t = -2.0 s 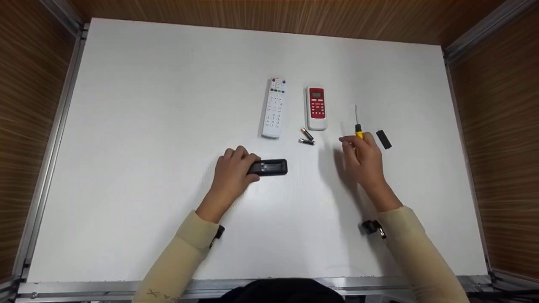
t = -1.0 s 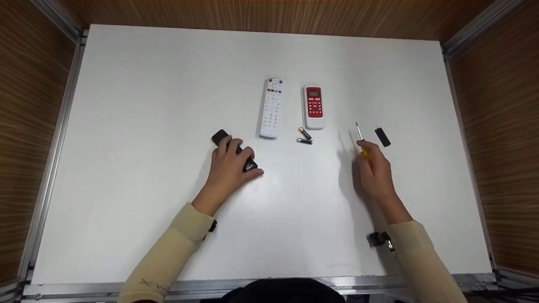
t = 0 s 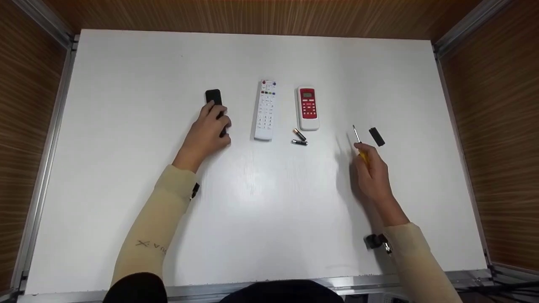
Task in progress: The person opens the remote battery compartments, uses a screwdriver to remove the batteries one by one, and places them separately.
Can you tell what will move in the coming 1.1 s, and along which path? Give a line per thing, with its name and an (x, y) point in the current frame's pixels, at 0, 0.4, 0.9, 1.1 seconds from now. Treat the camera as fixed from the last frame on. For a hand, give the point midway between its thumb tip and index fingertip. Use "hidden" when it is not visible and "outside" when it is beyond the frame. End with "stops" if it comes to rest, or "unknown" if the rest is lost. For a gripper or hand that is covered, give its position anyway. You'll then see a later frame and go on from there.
left hand: (231, 129) (226, 123) (245, 120) (271, 117)

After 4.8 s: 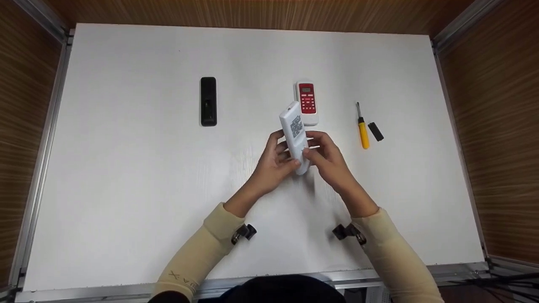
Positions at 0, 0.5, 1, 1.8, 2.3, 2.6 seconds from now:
long white remote control: (296, 138) (303, 137) (304, 144) (291, 142) (279, 145) (276, 148)
narrow white battery cover: (302, 156) hidden hidden (306, 160) (314, 158) (343, 145)
left hand: (300, 143) (304, 143) (306, 146) (297, 142) (284, 141) (280, 143)
right hand: (308, 139) (309, 139) (305, 141) (310, 149) (321, 151) (347, 138)

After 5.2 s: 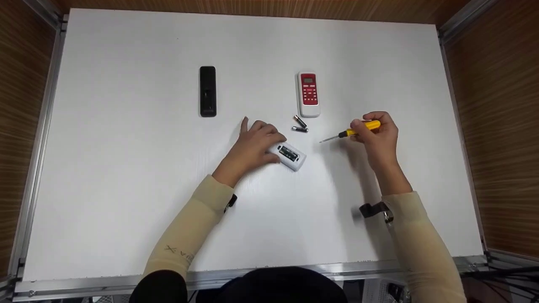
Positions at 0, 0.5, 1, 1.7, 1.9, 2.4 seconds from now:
yellow-handled screwdriver: (350, 132) (327, 137) (313, 149) (310, 163) (309, 170) (306, 159)
right hand: (363, 118) (332, 127) (313, 143) (307, 162) (304, 168) (304, 157)

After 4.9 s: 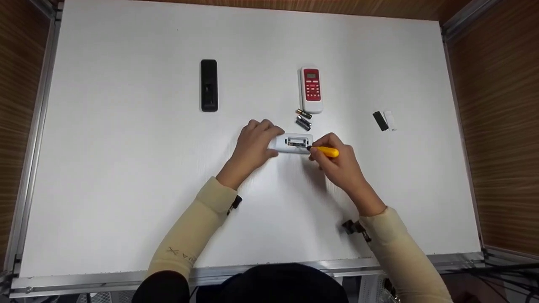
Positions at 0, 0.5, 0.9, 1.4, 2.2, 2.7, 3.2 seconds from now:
yellow-handled screwdriver: (316, 149) (307, 152) (312, 155) (314, 155) (326, 153) (312, 154) (322, 148)
dark green battery: (296, 144) (296, 143) (296, 142) (299, 139) (301, 141) (297, 140) (295, 129)

